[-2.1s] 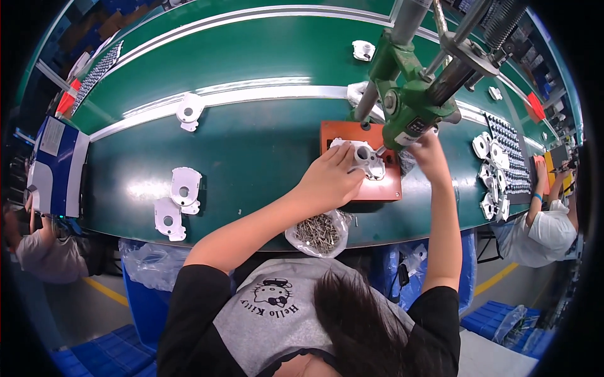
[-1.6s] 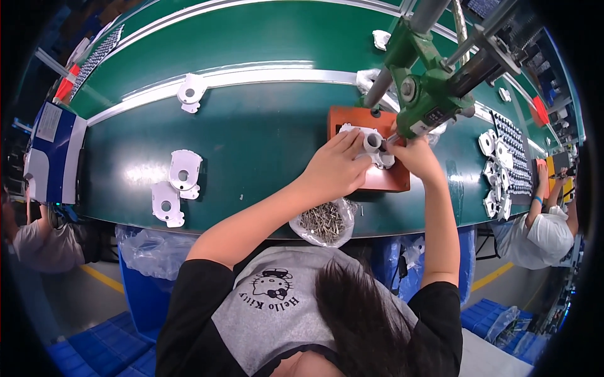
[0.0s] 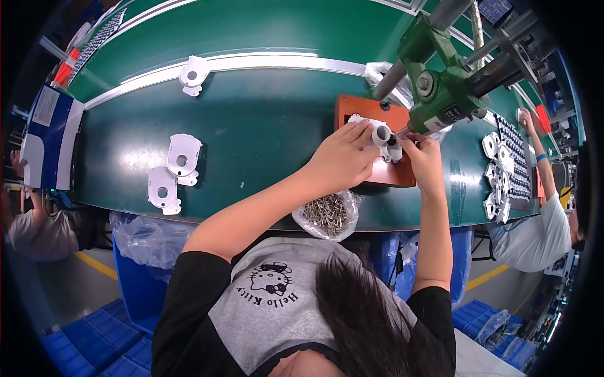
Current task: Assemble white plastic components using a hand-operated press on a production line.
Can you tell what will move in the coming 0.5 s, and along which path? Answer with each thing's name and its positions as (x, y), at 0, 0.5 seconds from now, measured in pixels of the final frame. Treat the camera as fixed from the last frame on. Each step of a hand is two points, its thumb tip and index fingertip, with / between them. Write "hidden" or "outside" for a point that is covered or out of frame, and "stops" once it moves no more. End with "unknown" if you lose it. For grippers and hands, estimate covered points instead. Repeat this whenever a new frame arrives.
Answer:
right hand: (400, 137)/(398, 134) (442, 75)/(439, 57)

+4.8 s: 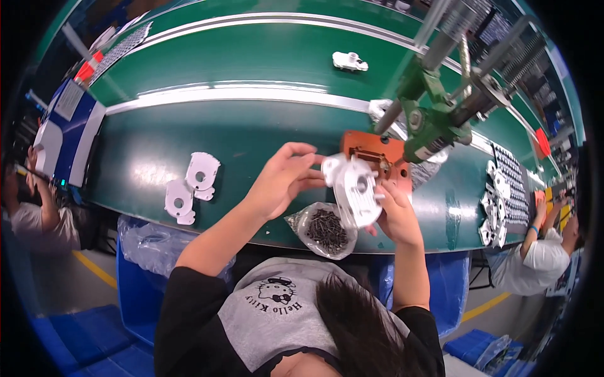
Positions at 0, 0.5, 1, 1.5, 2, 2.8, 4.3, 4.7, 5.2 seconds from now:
white plastic cover plate: (340, 177) (365, 160) (389, 173) (390, 167) (380, 164) stops
white plastic housing with pegs: (360, 191) (363, 182) (382, 197) (385, 191) (383, 174) (387, 179) stops
left hand: (313, 158)/(320, 153) (354, 186)/(341, 165) (368, 195)/(368, 171) (372, 186)/(367, 180) (360, 183)/(365, 174) (371, 190)/(372, 180) stops
right hand: (376, 187)/(365, 195) (378, 191)/(370, 193) (391, 204)/(382, 196) (393, 201)/(386, 184) (405, 127)/(406, 119) (403, 115)/(405, 108) (380, 202)/(383, 195) (326, 229)/(329, 221) (405, 173)/(406, 169)

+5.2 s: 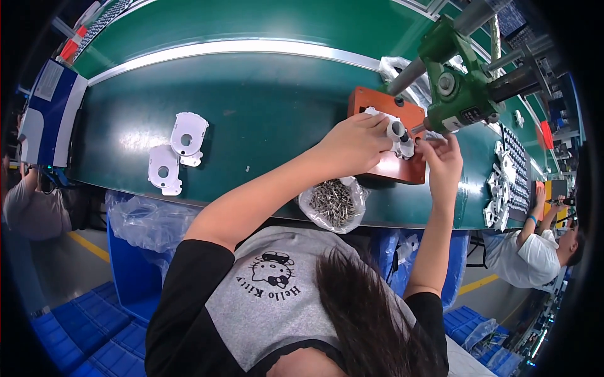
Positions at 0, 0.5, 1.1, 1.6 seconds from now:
right hand: (421, 143)/(423, 137) (410, 133)/(413, 130) (410, 144)/(413, 138) (507, 84)/(509, 69)

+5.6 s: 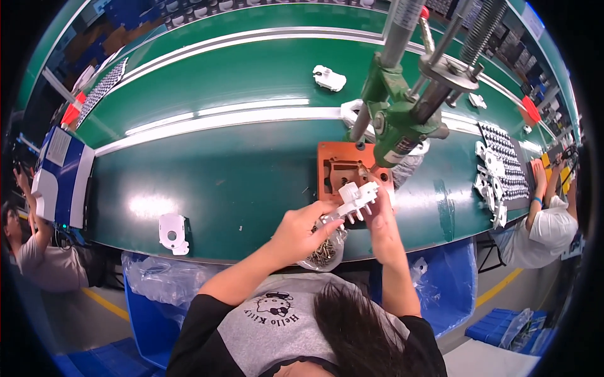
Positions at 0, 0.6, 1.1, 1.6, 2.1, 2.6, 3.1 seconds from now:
white plastic cover plate: (347, 198) (357, 173) stops
white plastic housing with pegs: (355, 205) (368, 182) (368, 183) (368, 184) (367, 184) (361, 186) (366, 185)
left hand: (336, 227)/(334, 211) (345, 193)/(345, 184) stops
right hand: (370, 213)/(369, 178) (371, 120)/(369, 111) (376, 115)/(374, 112) (375, 120)/(371, 117) (411, 148)/(405, 145) (375, 184)/(372, 174) (369, 208)/(366, 201)

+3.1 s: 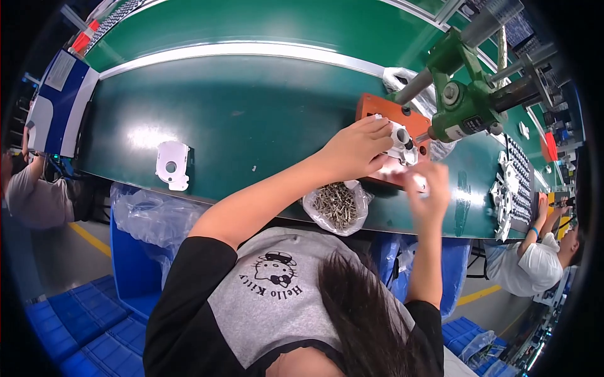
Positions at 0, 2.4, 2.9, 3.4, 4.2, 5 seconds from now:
white plastic cover plate: (398, 138) (397, 130) (402, 132) (425, 147) outside outside
white plastic cover plate: (172, 165) (172, 165) (172, 165) (172, 165) (172, 165) (281, 135)
white plastic housing with pegs: (407, 154) (403, 146) (412, 146) (435, 162) outside outside
white plastic housing with pegs: hidden hidden hidden hidden (496, 201) (390, 195)
metal press lever with red knob: (502, 49) (502, 49) (534, 149) (564, 100) (508, 42) (508, 42)
left hand: (385, 157)/(387, 144) (385, 154)/(390, 142) (377, 147)/(381, 136) (384, 144)/(394, 117) (320, 57)/(312, 34) (270, 141)/(267, 131)
right hand: (404, 179)/(404, 170) (499, 122)/(491, 107) (552, 249)/(545, 226) unknown

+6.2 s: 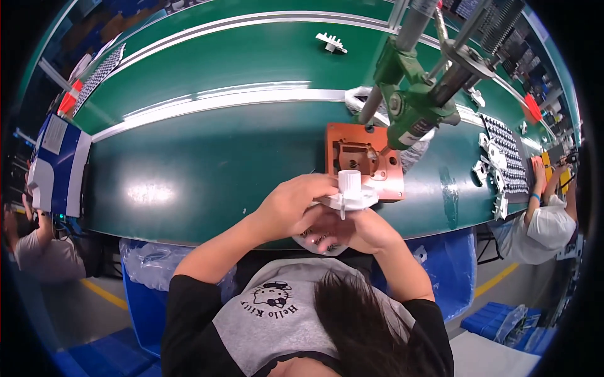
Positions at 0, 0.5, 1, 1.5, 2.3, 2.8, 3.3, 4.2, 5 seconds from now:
white plastic cover plate: (348, 192) (362, 153) stops
white plastic housing with pegs: (351, 202) (375, 166) (375, 162) (376, 168) (374, 166) (371, 170) (376, 168) stops
left hand: (322, 211)/(332, 190) (354, 173)/(356, 164) (352, 174)/(355, 165) (357, 185)/(356, 171) (363, 189)/(356, 172) (362, 187)/(358, 170) (353, 179)/(358, 170) stops
right hand: (338, 207)/(315, 208) (390, 105)/(387, 101) (378, 97)/(377, 93) (373, 100)/(374, 95) (421, 133)/(420, 122) (382, 167)/(380, 158) (351, 219)/(345, 211) (329, 224)/(326, 217) (386, 156)/(387, 152)

